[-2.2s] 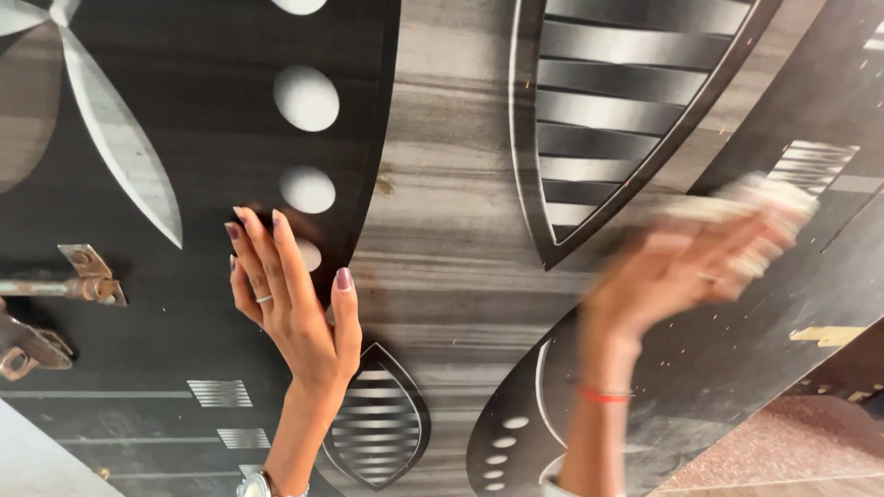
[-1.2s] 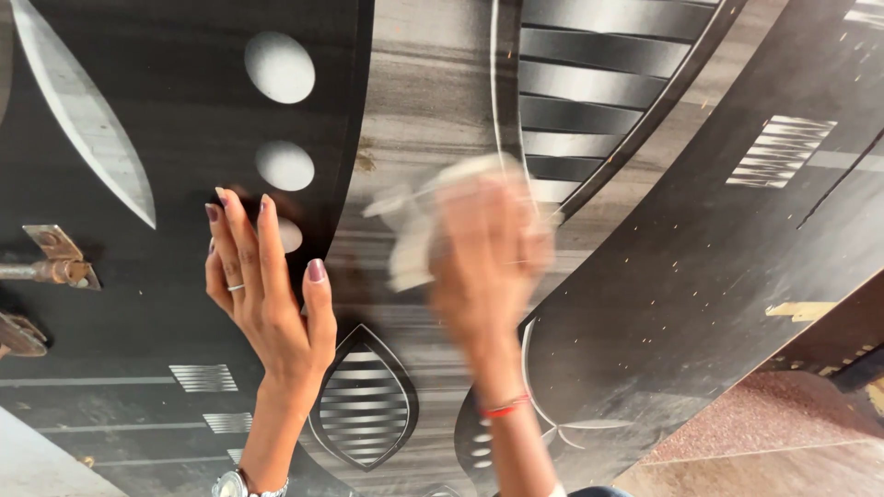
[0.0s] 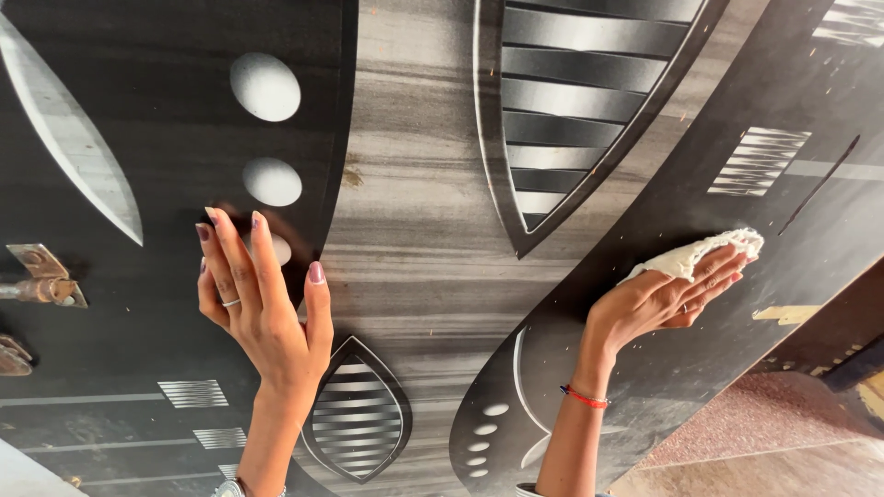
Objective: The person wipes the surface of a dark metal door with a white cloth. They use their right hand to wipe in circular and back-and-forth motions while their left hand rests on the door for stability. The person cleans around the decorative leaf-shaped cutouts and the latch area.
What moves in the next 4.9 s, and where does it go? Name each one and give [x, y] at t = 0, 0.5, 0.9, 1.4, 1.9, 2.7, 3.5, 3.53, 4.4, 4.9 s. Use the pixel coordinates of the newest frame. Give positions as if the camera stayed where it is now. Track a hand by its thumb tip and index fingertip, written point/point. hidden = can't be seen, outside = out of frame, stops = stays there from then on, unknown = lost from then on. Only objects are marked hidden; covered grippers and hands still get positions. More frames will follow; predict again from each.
white cloth: [698, 258] [699, 252] [786, 109] [747, 212] [369, 254] [456, 211] [183, 192] [183, 192] outside outside
left hand: [311, 263]/[256, 217] [313, 264]/[256, 218] [327, 209]/[249, 143] [328, 183]/[266, 106] [325, 237]/[285, 127] [463, 331]/[453, 251] [229, 240]/[157, 177] [229, 239]/[152, 175] [12, 162]/outside [56, 111]/outside
right hand: [677, 275]/[733, 255] [669, 268]/[732, 249] [744, 142]/[834, 114] [729, 217]/[805, 202] [351, 294]/[363, 238] [417, 264]/[487, 180] [452, 241]/[477, 178] [452, 241]/[477, 177] [455, 244]/[493, 175] [449, 237]/[490, 171]

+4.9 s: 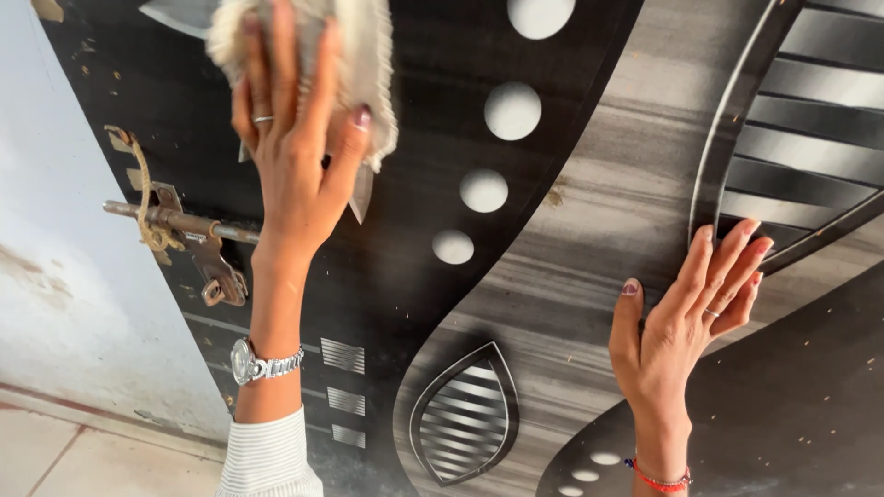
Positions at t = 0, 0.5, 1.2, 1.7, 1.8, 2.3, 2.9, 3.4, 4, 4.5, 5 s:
white cloth: [307, 69] [251, 69] [286, 86] [216, 95] [344, 117] [269, 170] [554, 89] [475, 247] [477, 259] [781, 105] outside
left hand: [364, 112]/[333, 33] [304, 96]/[272, 42] [313, 86]/[290, 65] [271, 138]/[205, 82] [393, 157]/[334, 104] [326, 184]/[260, 145] [453, 245]/[373, 198] [406, 228]/[337, 178] [476, 258]/[372, 186] [551, 276]/[510, 194] [564, 269]/[537, 190]
right hand: [636, 282]/[712, 227] [634, 284]/[709, 229] [633, 286]/[709, 235] [632, 285]/[707, 234] [628, 285]/[703, 235] [627, 287]/[700, 236] [467, 153]/[492, 65] [429, 291]/[413, 239] [450, 326]/[420, 273] [695, 173]/[730, 80] [814, 174]/[875, 100]

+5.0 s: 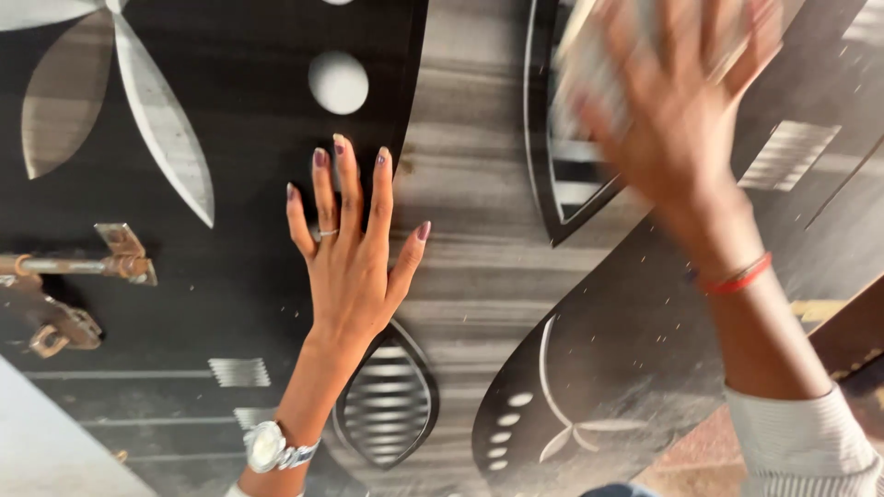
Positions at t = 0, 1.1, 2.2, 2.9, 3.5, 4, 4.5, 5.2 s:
white cloth: [642, 62] [696, 120] [684, 208] [605, 55] [513, 217] [411, 185] outside outside
left hand: [424, 219]/[380, 150] [440, 229]/[373, 159] [433, 226]/[403, 162] [437, 228]/[406, 160] [436, 203]/[429, 141] [387, 191]/[361, 118] [248, 134]/[139, 45] outside
right hand: [596, 100]/[619, 33] [612, 165]/[692, 111] [640, 213]/[696, 190] [548, 108]/[581, 35] [491, 278]/[466, 235] [382, 269]/[354, 198] outside [387, 218]/[395, 162]

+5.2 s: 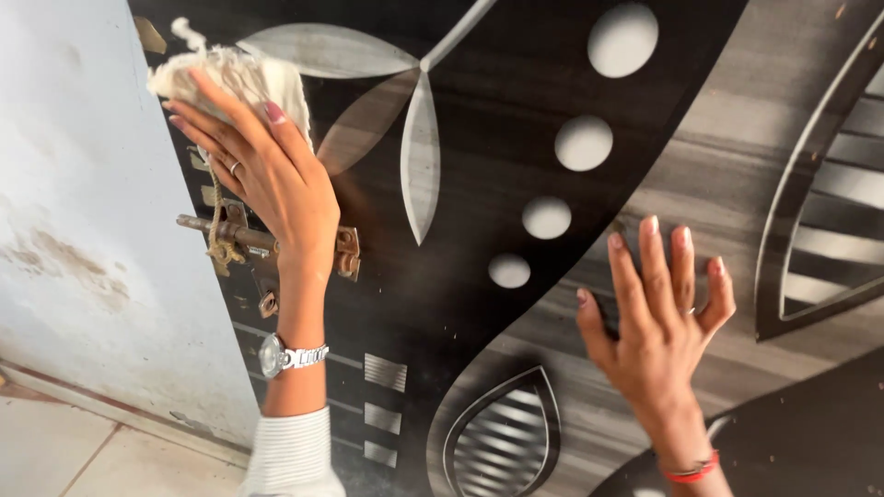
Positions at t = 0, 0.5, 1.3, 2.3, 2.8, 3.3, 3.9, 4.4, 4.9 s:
white cloth: [238, 99] [539, 188] [493, 188] [246, 133] [543, 177] [219, 114] [411, 122] [401, 121] [275, 105]
left hand: [281, 119]/[201, 87] [580, 245]/[537, 159] [517, 211]/[468, 152] [252, 105]/[208, 140] [612, 234]/[557, 123] [255, 109]/[175, 80] [460, 161]/[418, 94] [433, 136]/[402, 74] [294, 123]/[260, 68]
right hand: [588, 286]/[619, 234] [620, 294]/[640, 252] [679, 282]/[739, 235] [673, 292]/[746, 245] [677, 293]/[748, 243] [671, 298]/[741, 248] [670, 298]/[737, 250] [702, 276]/[699, 250] [695, 299]/[678, 287]

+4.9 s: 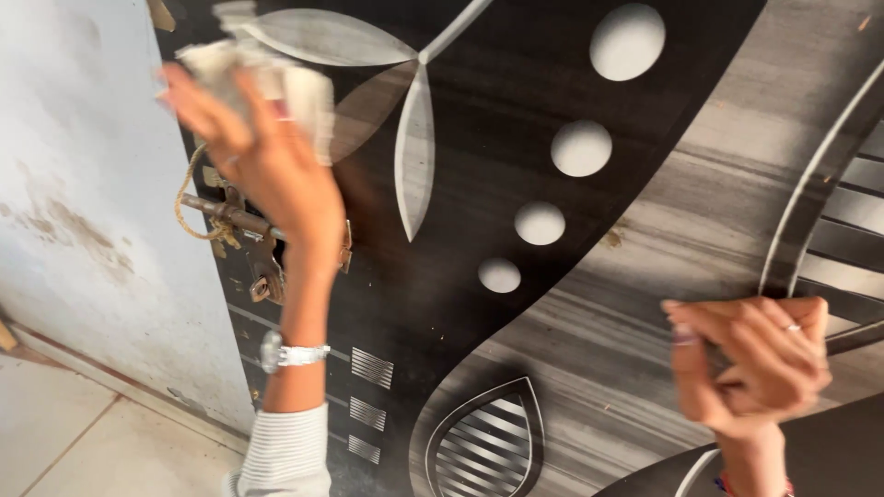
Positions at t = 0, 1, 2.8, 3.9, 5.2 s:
white cloth: [262, 97] [473, 181] [746, 245] outside [640, 333]
left hand: [284, 117]/[245, 58] [488, 213]/[450, 152] [528, 287]/[472, 208] [577, 278]/[571, 213] [607, 306]/[608, 236]
right hand: [698, 326]/[679, 311] [704, 354]/[720, 291] [743, 287]/[742, 234] outside [567, 353]/[579, 312]

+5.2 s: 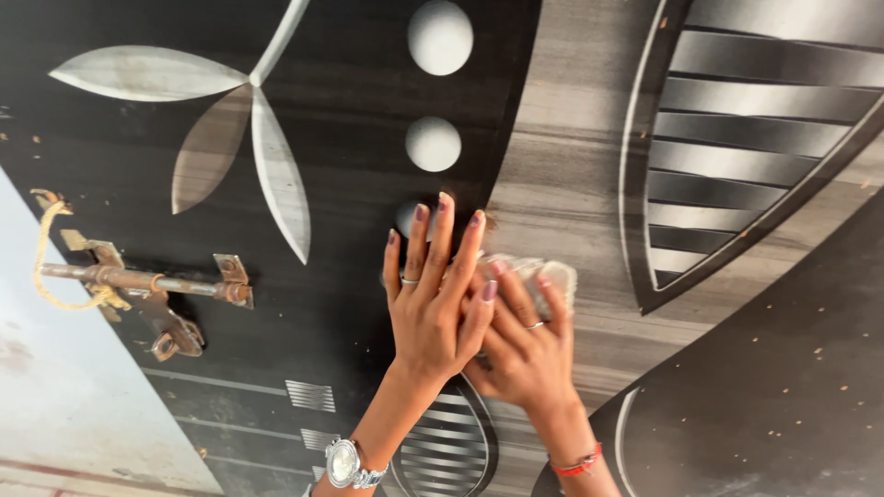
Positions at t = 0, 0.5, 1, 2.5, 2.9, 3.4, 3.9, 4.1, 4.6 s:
white cloth: [528, 293] [839, 331] [593, 292] outside [429, 212] [423, 284] outside [441, 341] outside
left hand: [486, 278]/[474, 216] [493, 279]/[479, 224] [482, 285]/[469, 228] [361, 262]/[297, 203] [376, 283]/[332, 214] [385, 277]/[344, 214] [379, 266]/[341, 205] [408, 272]/[371, 209] [467, 280]/[400, 207]
right hand: [473, 325]/[474, 287] [852, 332]/[853, 332] [541, 306]/[578, 265] [439, 68]/outside [448, 246]/[423, 202] [420, 334]/[387, 298] [506, 139]/[510, 66] [444, 343]/[414, 307] outside

